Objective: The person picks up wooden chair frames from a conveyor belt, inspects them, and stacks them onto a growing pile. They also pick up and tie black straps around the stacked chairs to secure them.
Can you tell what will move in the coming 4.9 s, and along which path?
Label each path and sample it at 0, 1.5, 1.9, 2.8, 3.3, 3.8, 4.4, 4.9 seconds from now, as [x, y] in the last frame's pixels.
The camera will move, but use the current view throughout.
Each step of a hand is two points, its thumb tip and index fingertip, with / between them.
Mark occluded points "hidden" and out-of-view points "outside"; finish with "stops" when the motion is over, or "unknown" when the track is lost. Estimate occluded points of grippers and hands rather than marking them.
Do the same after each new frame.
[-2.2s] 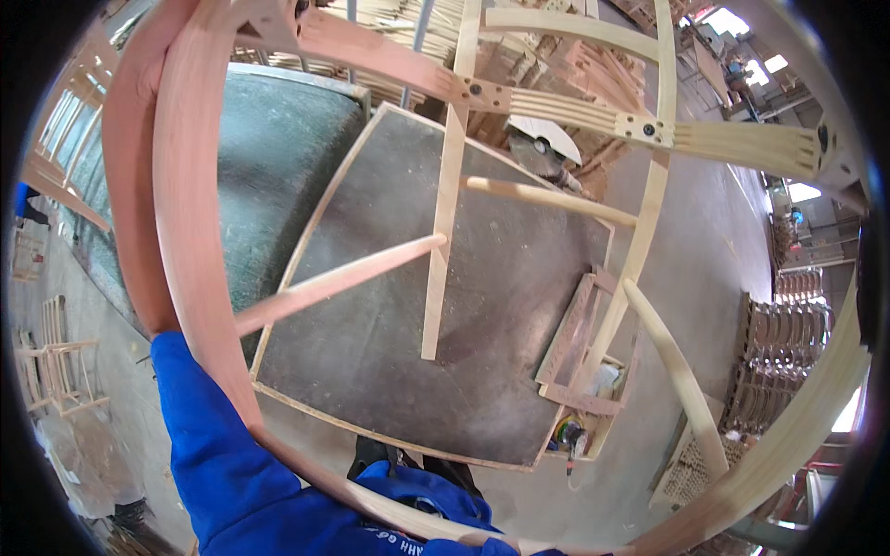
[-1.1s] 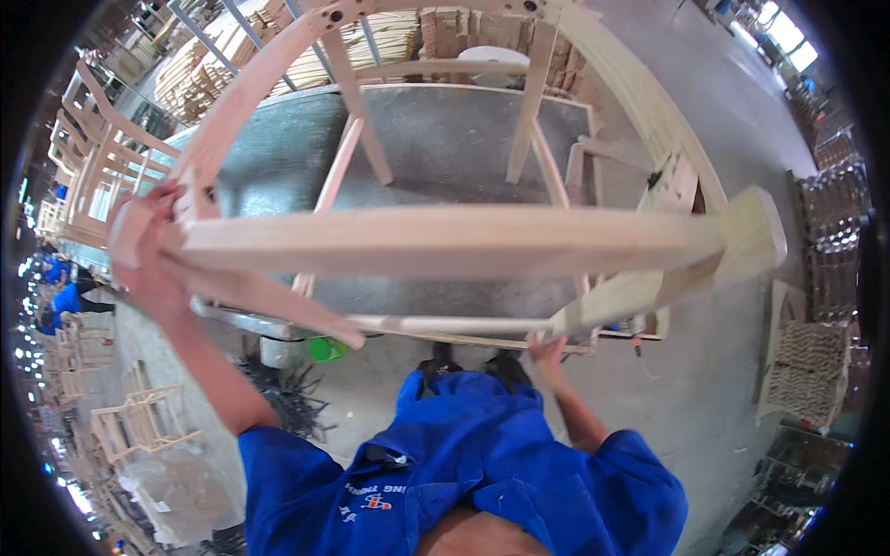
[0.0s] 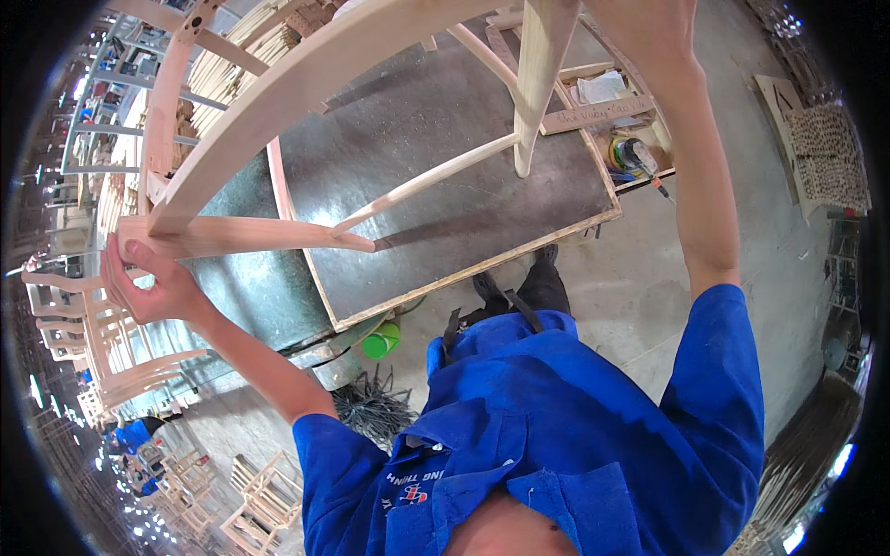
wooden chair frame: [348, 97] [329, 108] [326, 112] outside [354, 11] hidden hidden [244, 82]
left hand: [126, 239]/[116, 234] [124, 208]/[117, 210] [124, 216]/[118, 213] [245, 254]/[201, 262] [431, 382]/[423, 379] [495, 409]/[494, 407] [490, 444]/[494, 437] [459, 485]/[460, 482]

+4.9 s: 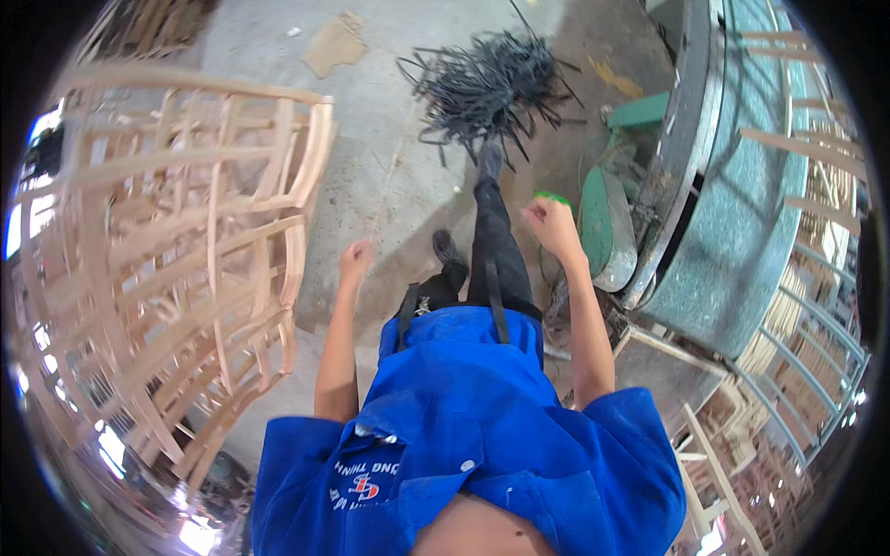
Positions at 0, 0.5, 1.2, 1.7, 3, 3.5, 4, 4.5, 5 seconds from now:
wooden chair frame: [712, 486] [712, 486] [712, 486] [712, 486] [712, 486] [712, 486] [677, 510] [654, 537] outside
black strap: hidden hidden [509, 101] [428, 160] [500, 285] [661, 302] [631, 416] [690, 392] [705, 412]
left hand: [368, 251]/[368, 246] [376, 376]/[379, 382] [390, 369]/[390, 379] [368, 370]/[365, 373] [447, 118]/[428, 153] [644, 317]/[614, 330] [631, 421]/[613, 419] [689, 401]/[677, 397] [697, 426]/[690, 419]
right hand: [526, 213]/[530, 212] [498, 113]/[499, 116] [507, 98]/[509, 103] [408, 163]/[405, 166] [520, 354]/[527, 348] [637, 525]/[641, 528] [663, 543]/[650, 537] [619, 551]/[609, 549] outside

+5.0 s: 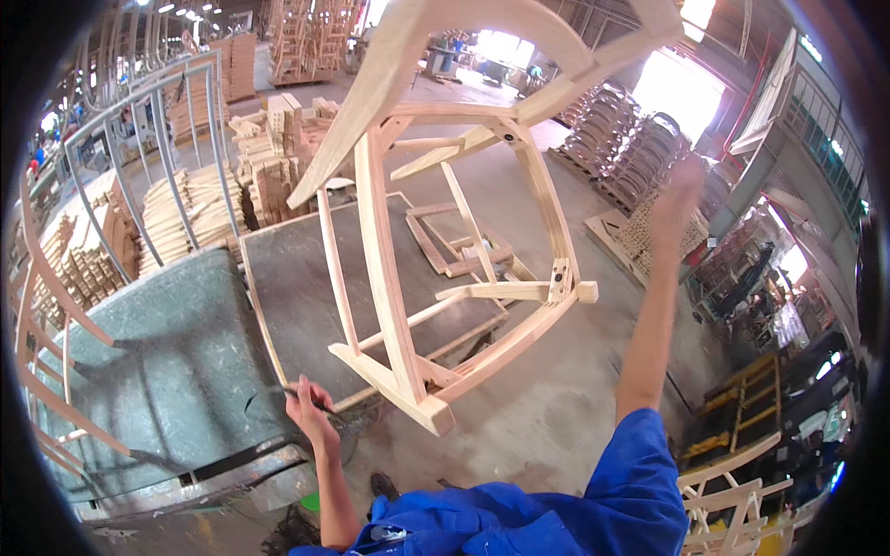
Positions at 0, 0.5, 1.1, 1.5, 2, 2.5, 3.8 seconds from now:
wooden chair frame: [459, 222] [543, 321] [552, 387] [540, 382] [554, 382] [586, 388] [702, 385]
black strap: [285, 393] [387, 353] [500, 412] [535, 448] hidden hidden [679, 399]
left hand: [299, 379]/[307, 396] [445, 346]/[456, 352] [526, 420]/[526, 440] [534, 431]/[527, 441] [555, 435]/[549, 437] [576, 429]/[573, 430] [684, 395]/[682, 396]
right hand: [669, 160]/[678, 144] [835, 265]/[851, 270] [815, 394]/[828, 413] [820, 463]/[815, 429] unknown

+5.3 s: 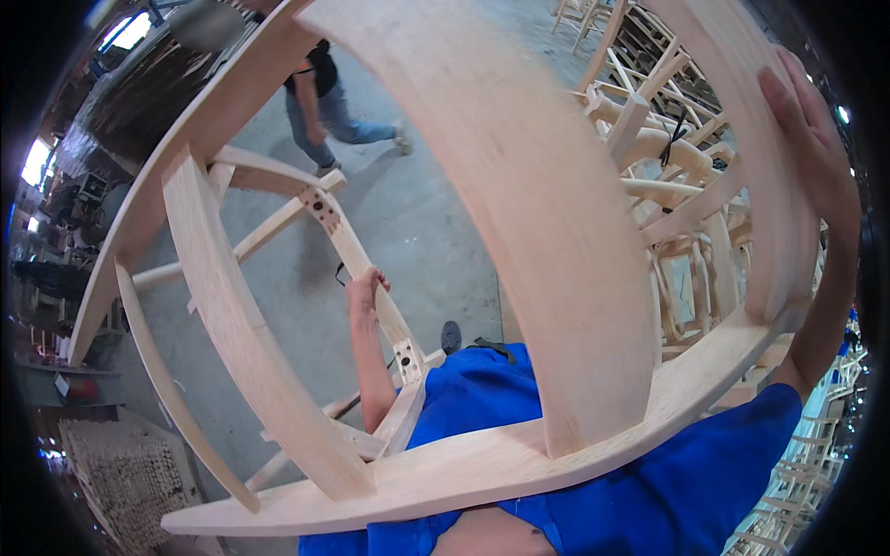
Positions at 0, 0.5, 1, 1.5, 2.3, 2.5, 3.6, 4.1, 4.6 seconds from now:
wooden chair frame: [341, 306] [428, 180] [513, 27] outside outside outside outside outside outside
black strap: [341, 274] [477, 164] [518, 14] outside outside outside hidden hidden hidden
left hand: [375, 268]/[376, 271] [476, 145]/[474, 149] [534, 23]/[533, 25] outside outside outside outside outside outside

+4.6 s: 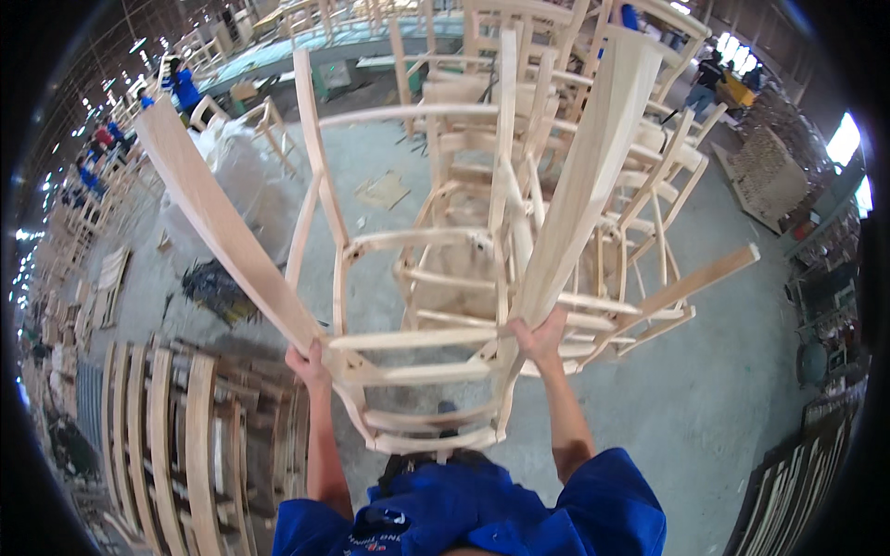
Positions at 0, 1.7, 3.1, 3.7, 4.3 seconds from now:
wooden chair frame: [424, 306] [430, 194] [477, 169] [479, 160] [483, 156]
black strap: hidden [383, 263] [365, 237] [368, 227] [370, 223]
left hand: [316, 341]/[312, 335] [374, 292]/[371, 281] [352, 235]/[361, 242] [357, 227]/[363, 234] [357, 225]/[364, 233]
right hand: [518, 321]/[522, 305] [497, 285]/[505, 279] [499, 269]/[496, 267] [502, 257]/[501, 252] [502, 255]/[501, 250]

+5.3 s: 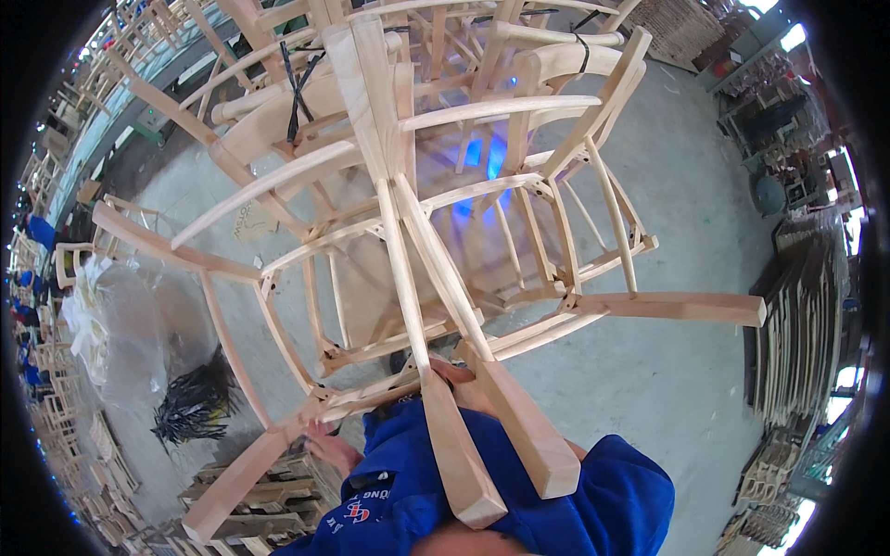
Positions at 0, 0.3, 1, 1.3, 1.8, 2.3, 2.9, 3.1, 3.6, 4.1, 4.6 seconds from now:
wooden chair frame: [341, 313] [318, 316] stops
black strap: [340, 399] [364, 394] [385, 288] [357, 200] [381, 173] [398, 174] [393, 154] [398, 161] [390, 167] [399, 189] [406, 171]
left hand: [295, 437]/[308, 424] [336, 345]/[350, 351] [420, 252]/[426, 250] [357, 195]/[360, 205] [364, 180]/[375, 175] [404, 178]/[403, 175] [380, 156]/[385, 165] [394, 171]/[394, 169] [383, 177]/[383, 169] [380, 190]/[391, 179] [390, 181]/[400, 173]
right hand: [430, 387]/[429, 361] [485, 409]/[474, 404] [442, 219]/[435, 231] [452, 150]/[445, 162] [427, 134]/[429, 145] [399, 171]/[398, 165] [442, 128]/[417, 117] [421, 125]/[414, 116] [394, 155]/[390, 144] [395, 178]/[384, 155] [404, 182]/[405, 166]

